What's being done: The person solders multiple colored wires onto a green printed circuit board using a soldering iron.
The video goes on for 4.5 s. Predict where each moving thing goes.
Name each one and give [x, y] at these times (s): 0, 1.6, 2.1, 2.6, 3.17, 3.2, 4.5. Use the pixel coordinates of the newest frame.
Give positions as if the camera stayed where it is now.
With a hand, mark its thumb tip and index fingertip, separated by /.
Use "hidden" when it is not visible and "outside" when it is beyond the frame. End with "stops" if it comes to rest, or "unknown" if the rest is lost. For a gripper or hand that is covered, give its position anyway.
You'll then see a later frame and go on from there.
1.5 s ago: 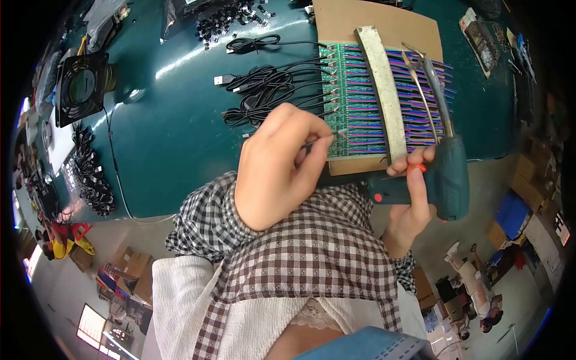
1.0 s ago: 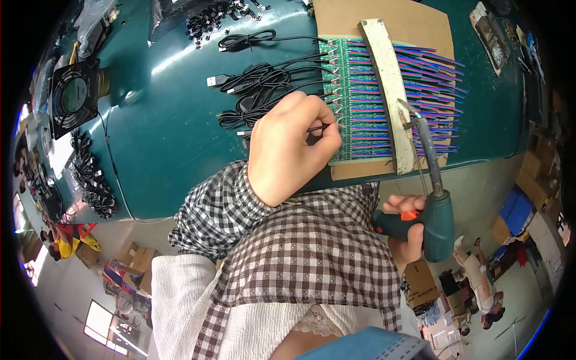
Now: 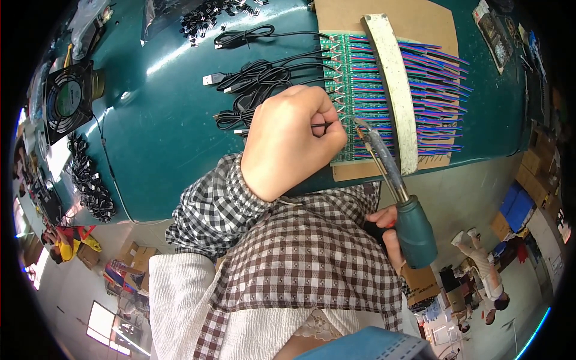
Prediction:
green soldering gun: [409, 210] [406, 207] [405, 209] [406, 210] [412, 210] [415, 210] [449, 186]
black USB cable: [318, 125] [322, 122] [322, 122] [322, 122] [324, 122] [322, 121] [307, 139]
left hand: [328, 124]/[326, 121] [331, 123]/[323, 117] [330, 123]/[322, 117] [330, 123]/[322, 117] [327, 121]/[323, 116] [326, 121]/[323, 116] [330, 141]/[333, 141]
right hand: [379, 234]/[388, 212] [376, 231]/[385, 211] [374, 233]/[383, 212] [371, 234]/[380, 215] [381, 234]/[388, 215] [385, 235]/[390, 215] [407, 194]/[423, 166]

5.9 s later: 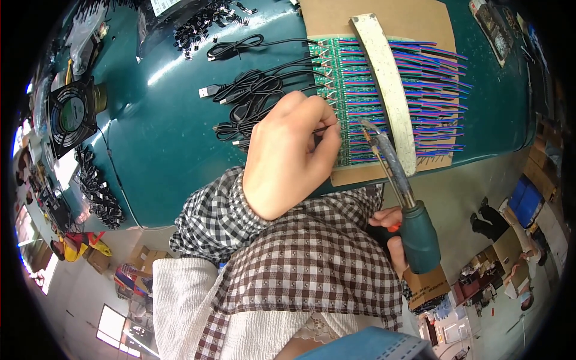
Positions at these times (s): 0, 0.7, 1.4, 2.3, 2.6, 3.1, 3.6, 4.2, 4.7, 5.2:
green soldering gun: [415, 215] [432, 166] [434, 190] [416, 217] [413, 217] [409, 216] stops
black USB cable: [318, 134] [317, 173] [306, 159] [316, 131] [317, 131] [318, 133] [318, 133] [319, 133] hidden hidden
left hand: [326, 129]/[327, 126] [344, 182]/[349, 177] [330, 162]/[334, 156] [329, 129]/[324, 126] [332, 130]/[322, 127] [332, 132]/[321, 129] unknown
right hand: [390, 246]/[392, 212] [370, 184]/[388, 162] [369, 195]/[384, 183] [392, 246]/[394, 211] [387, 246]/[390, 215] [378, 242]/[386, 221] [375, 239]/[381, 222] [376, 239]/[383, 221] [378, 240]/[386, 219] [379, 241]/[387, 220]

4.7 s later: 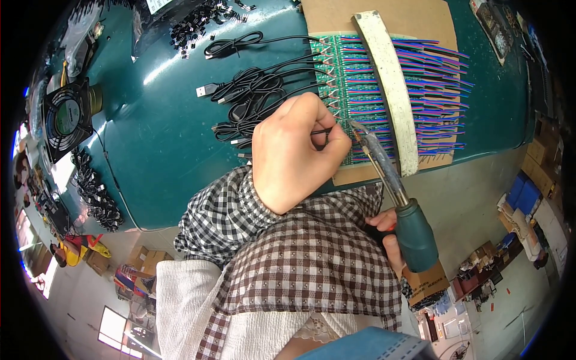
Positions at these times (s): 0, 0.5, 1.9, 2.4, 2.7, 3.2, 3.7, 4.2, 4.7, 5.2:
green soldering gun: [409, 212] [409, 212] [412, 214] [410, 216] [410, 215] [418, 211] [407, 193] [450, 158] [425, 152] [440, 208]
right hand: [379, 239]/[387, 218] [380, 239]/[388, 219] [392, 239]/[385, 220] [387, 241]/[386, 220] [384, 243]/[388, 219] [400, 236]/[391, 214] [390, 215]/[388, 195] [445, 192]/[412, 154] [422, 209]/[392, 159] [421, 246]/[414, 205]

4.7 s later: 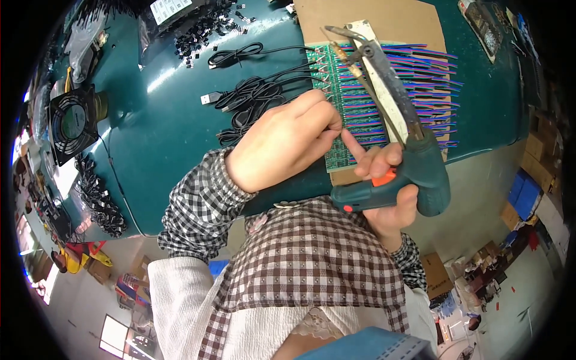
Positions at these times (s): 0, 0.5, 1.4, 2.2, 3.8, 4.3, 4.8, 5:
green soldering gun: [420, 147] [439, 202] [430, 203] [405, 215] [411, 215] [449, 198] [471, 181] [476, 184]
black USB cable: hidden hidden [314, 132] [319, 131] hidden [267, 147] stops
right hand: [421, 200]/[390, 155] [423, 239]/[415, 201] [413, 240]/[403, 206] [380, 241]/[381, 221] [383, 242]/[386, 223] [434, 232]/[423, 202] [465, 206]/[450, 180] [471, 205]/[457, 181]

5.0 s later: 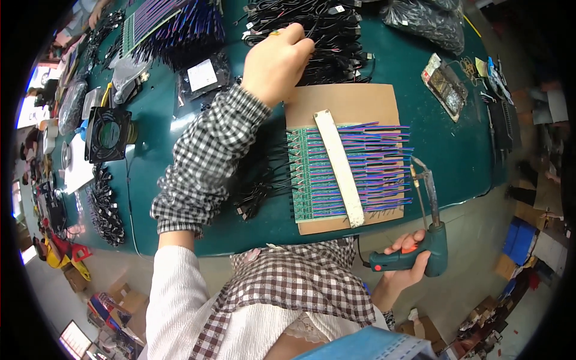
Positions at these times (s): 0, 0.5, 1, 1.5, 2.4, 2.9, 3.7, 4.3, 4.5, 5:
green soldering gun: [436, 232] [448, 230] [410, 177] [417, 181] [378, 187] [408, 193] [440, 200] [441, 196] [436, 189] [430, 218]
black USB cable: [311, 43] [314, 112] [311, 268] [343, 224] [323, 216] [354, 216] [353, 235] [364, 223] [346, 244] [296, 213]
left hand: [307, 54]/[310, 47] [310, 108]/[343, 103] [319, 255]/[337, 253] [340, 223]/[335, 214] [324, 218]/[322, 213] [349, 217]/[347, 214] [366, 227]/[375, 223] [373, 226]/[372, 220] [364, 231]/[372, 227] [314, 200]/[320, 194]
right hand: [430, 251]/[417, 233] [440, 250]/[429, 224] [362, 208]/[382, 188] [360, 201]/[384, 183] [337, 206]/[346, 201] [367, 210]/[377, 202] [383, 224]/[412, 200] [390, 218]/[417, 197] [387, 221]/[413, 192] [399, 237]/[413, 215]

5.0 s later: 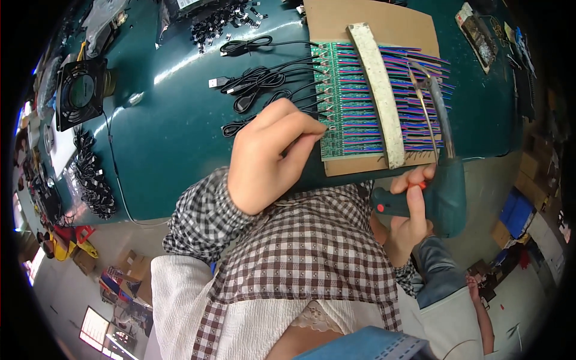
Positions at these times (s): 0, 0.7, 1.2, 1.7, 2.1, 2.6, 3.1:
green soldering gun: [446, 173] [434, 184] [435, 143] [437, 141] [441, 157] [446, 164] [432, 165]
black USB cable: [288, 151] [316, 179] [321, 182] [321, 183] [318, 182] [324, 176] [329, 181]
left hand: [310, 135]/[318, 128] [337, 166]/[343, 161] [347, 180]/[350, 170] [348, 174]/[350, 168] [353, 167]/[351, 163] [356, 165]/[353, 162] [351, 178]/[353, 174]
right hand: [409, 189]/[427, 165] [391, 200]/[402, 179] [372, 172]/[400, 145] [366, 169]/[394, 138] [371, 166]/[397, 155] [374, 171]/[400, 158] [369, 173]/[388, 161]

